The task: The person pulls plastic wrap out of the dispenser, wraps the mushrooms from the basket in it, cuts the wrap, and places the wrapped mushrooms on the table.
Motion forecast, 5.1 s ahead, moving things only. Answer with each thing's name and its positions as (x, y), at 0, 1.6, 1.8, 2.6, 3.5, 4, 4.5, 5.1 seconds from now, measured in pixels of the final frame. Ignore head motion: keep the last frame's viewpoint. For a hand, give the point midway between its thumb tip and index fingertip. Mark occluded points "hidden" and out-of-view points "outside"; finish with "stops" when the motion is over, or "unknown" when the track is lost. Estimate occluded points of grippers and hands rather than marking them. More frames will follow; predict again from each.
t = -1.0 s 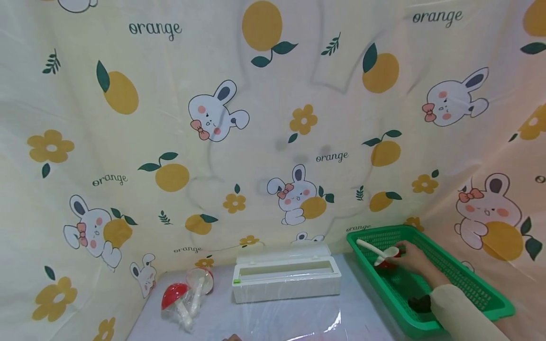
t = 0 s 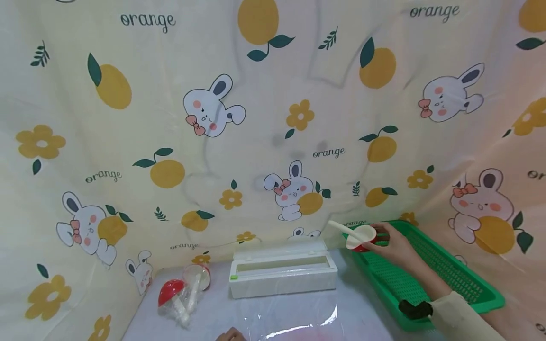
red-capped toy mushroom with white stem: (357, 237) (293, 314) (290, 316) (289, 318) (286, 318) (286, 315) stops
sheet of clear plastic wrap: (292, 315) (292, 315) (292, 315) (292, 315) (272, 321) (286, 323) (293, 323) (292, 320)
right hand: (371, 235) (305, 308) (302, 310) (297, 307) (297, 304) (318, 321) (334, 328) (333, 330)

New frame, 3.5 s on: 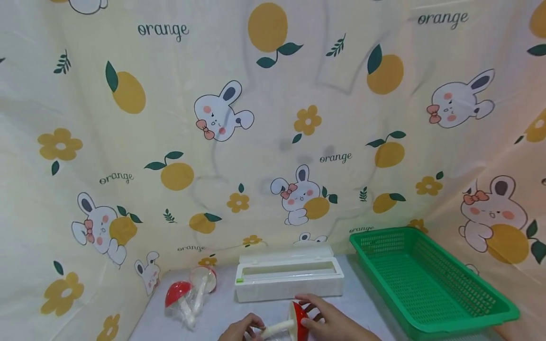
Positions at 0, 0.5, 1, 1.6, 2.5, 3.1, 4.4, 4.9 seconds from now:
red-capped toy mushroom with white stem: (292, 323) (291, 320) (290, 318) (291, 316) (292, 314) (291, 314) (287, 303) (285, 289)
sheet of clear plastic wrap: (279, 320) (292, 324) (299, 324) (298, 320) (300, 318) (296, 313) (287, 302) (284, 290)
left hand: (269, 331) (269, 330) (269, 328) (271, 327) (274, 328) (276, 328) (269, 310) (267, 292)
right hand: (302, 308) (324, 327) (341, 335) (339, 337) (316, 296) (311, 294) (304, 293) (301, 290)

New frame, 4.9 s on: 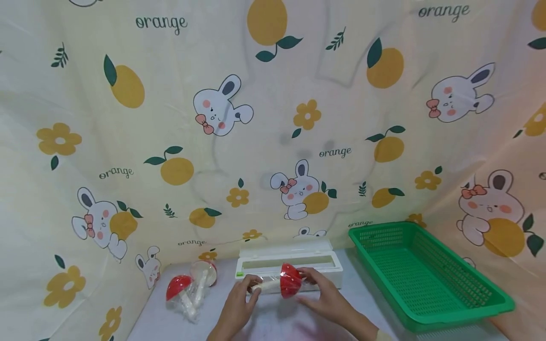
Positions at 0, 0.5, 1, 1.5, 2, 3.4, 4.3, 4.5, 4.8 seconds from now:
red-capped toy mushroom with white stem: (284, 282) (285, 273) (284, 271) (285, 268) (285, 258) (285, 240) (285, 232) stops
sheet of clear plastic wrap: (284, 283) (285, 275) (284, 272) (283, 270) (284, 261) (284, 247) (284, 241) stops
left hand: (267, 286) (267, 276) (267, 272) (269, 276) (268, 262) (267, 242) (266, 236) stops
right hand: (301, 283) (300, 273) (295, 271) (296, 268) (296, 259) (296, 240) (296, 232) stops

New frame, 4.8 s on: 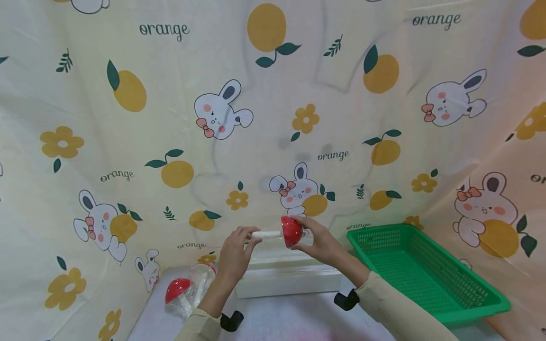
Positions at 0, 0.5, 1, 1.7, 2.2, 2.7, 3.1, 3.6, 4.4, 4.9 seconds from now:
red-capped toy mushroom with white stem: (285, 233) (286, 248) (290, 264) (289, 263) (287, 260) (287, 252) (287, 245) (287, 240) (288, 237) (290, 252)
sheet of clear plastic wrap: (283, 242) (285, 253) (287, 265) (286, 264) (285, 262) (284, 255) (284, 250) (284, 246) (285, 244) (287, 256)
left hand: (265, 235) (267, 246) (272, 260) (272, 262) (271, 257) (270, 249) (269, 243) (270, 237) (270, 235) (273, 250)
right hand: (296, 233) (297, 246) (300, 261) (300, 257) (298, 259) (296, 251) (296, 245) (296, 239) (298, 237) (301, 252)

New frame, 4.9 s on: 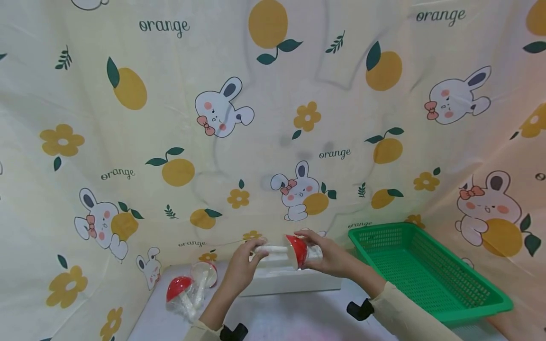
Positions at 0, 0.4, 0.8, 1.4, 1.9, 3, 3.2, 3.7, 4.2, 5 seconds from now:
red-capped toy mushroom with white stem: (291, 251) (295, 275) (295, 293) (293, 296) (292, 297) (286, 304) stops
sheet of clear plastic wrap: (288, 255) (287, 274) (289, 287) (290, 288) (289, 289) (282, 292) stops
left hand: (274, 249) (277, 273) (281, 295) (280, 301) (280, 303) (250, 273) stops
right hand: (302, 251) (304, 276) (306, 293) (305, 294) (306, 295) (301, 279) (300, 268) (289, 253) (269, 256) (252, 269)

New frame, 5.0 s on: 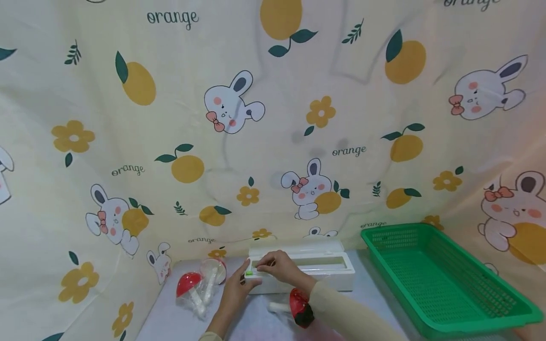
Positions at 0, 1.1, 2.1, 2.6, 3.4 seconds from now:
small green slide cutter of the dispenser: (249, 274) (248, 274) (265, 273) (313, 270) (345, 268)
right hand: (262, 268) (255, 273) (273, 273) (320, 272) (354, 271)

